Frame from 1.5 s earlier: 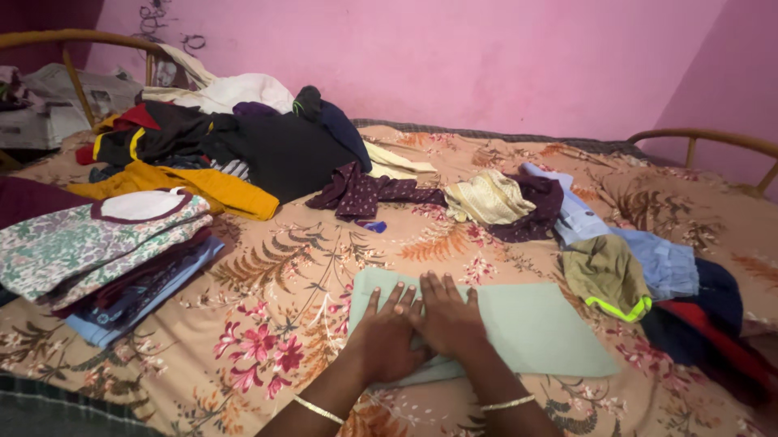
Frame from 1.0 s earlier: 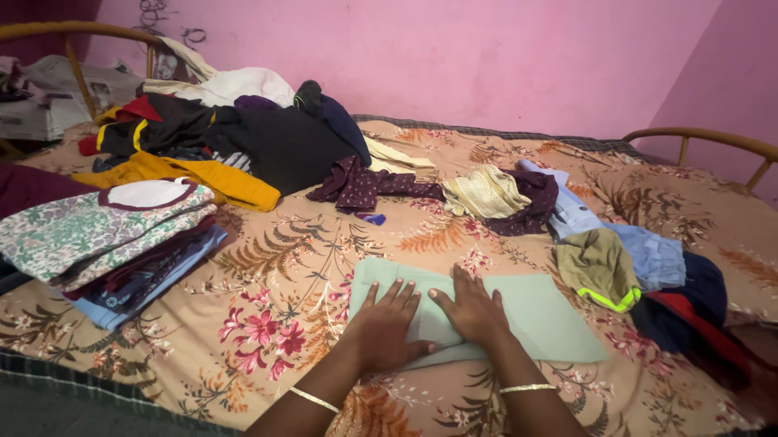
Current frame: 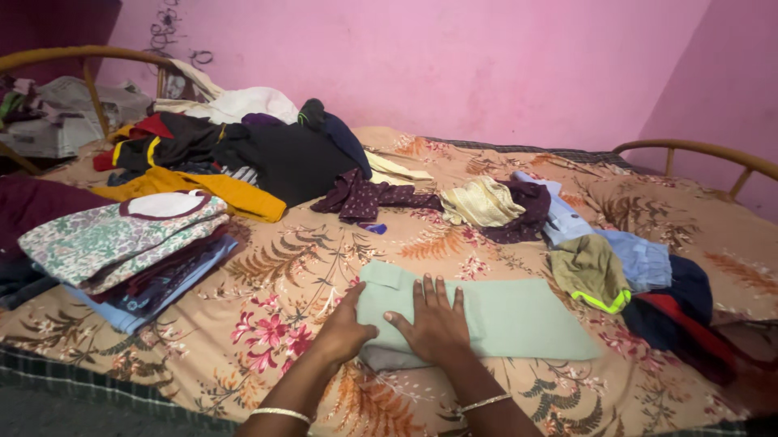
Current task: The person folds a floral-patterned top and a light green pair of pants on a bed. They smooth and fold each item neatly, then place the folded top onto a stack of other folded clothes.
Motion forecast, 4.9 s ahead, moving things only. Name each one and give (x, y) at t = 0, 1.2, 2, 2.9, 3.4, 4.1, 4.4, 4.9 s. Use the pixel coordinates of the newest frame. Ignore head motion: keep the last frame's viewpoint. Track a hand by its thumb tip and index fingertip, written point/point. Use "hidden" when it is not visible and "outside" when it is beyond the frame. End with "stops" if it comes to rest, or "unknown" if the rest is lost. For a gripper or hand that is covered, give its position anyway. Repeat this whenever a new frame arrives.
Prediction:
light green pants: (468, 318) (394, 328) stops
left hand: (377, 332)/(363, 284) (377, 319)/(368, 287) (303, 285)/(305, 263) (369, 311)/(359, 276) (376, 312)/(366, 278) (382, 312)/(371, 278) stops
right hand: (389, 315)/(423, 279) (375, 315)/(400, 284) (488, 289)/(488, 282) (402, 319)/(426, 287) (424, 309)/(457, 278) (443, 304)/(480, 282) (454, 312)/(492, 290) (377, 313)/(400, 282)

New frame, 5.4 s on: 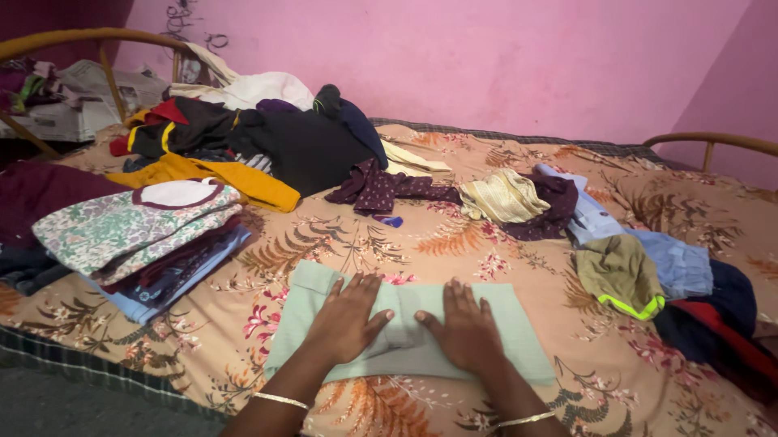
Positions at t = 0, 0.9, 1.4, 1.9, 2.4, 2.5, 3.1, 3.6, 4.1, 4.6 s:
left hand: (390, 312)/(375, 277) (389, 315)/(376, 281) (389, 313)/(376, 278) (389, 312)/(375, 278) (387, 313)/(373, 279) (387, 314)/(373, 280) (395, 326)/(380, 281) (393, 328)/(376, 286) (391, 327)/(375, 285) (393, 318)/(370, 274)
right hand: (420, 313)/(452, 282) (427, 307)/(462, 277) (405, 319)/(432, 284) (462, 310)/(498, 284) (478, 320)/(515, 293) (481, 324)/(519, 296) (397, 325)/(419, 290) (421, 326)/(441, 293) (466, 327)/(495, 297) (400, 335)/(427, 292)

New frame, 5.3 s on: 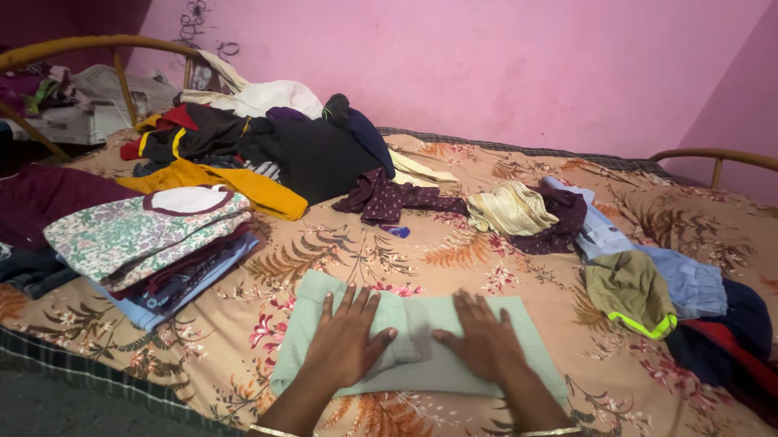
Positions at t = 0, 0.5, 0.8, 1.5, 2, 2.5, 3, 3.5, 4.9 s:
right hand: (437, 333)/(461, 292) (485, 339)/(517, 308) (482, 341)/(520, 312) (408, 341)/(428, 300) (476, 328)/(509, 299) (498, 359)/(541, 330) (399, 340)/(422, 301) (448, 330)/(470, 294) (408, 349)/(425, 310)

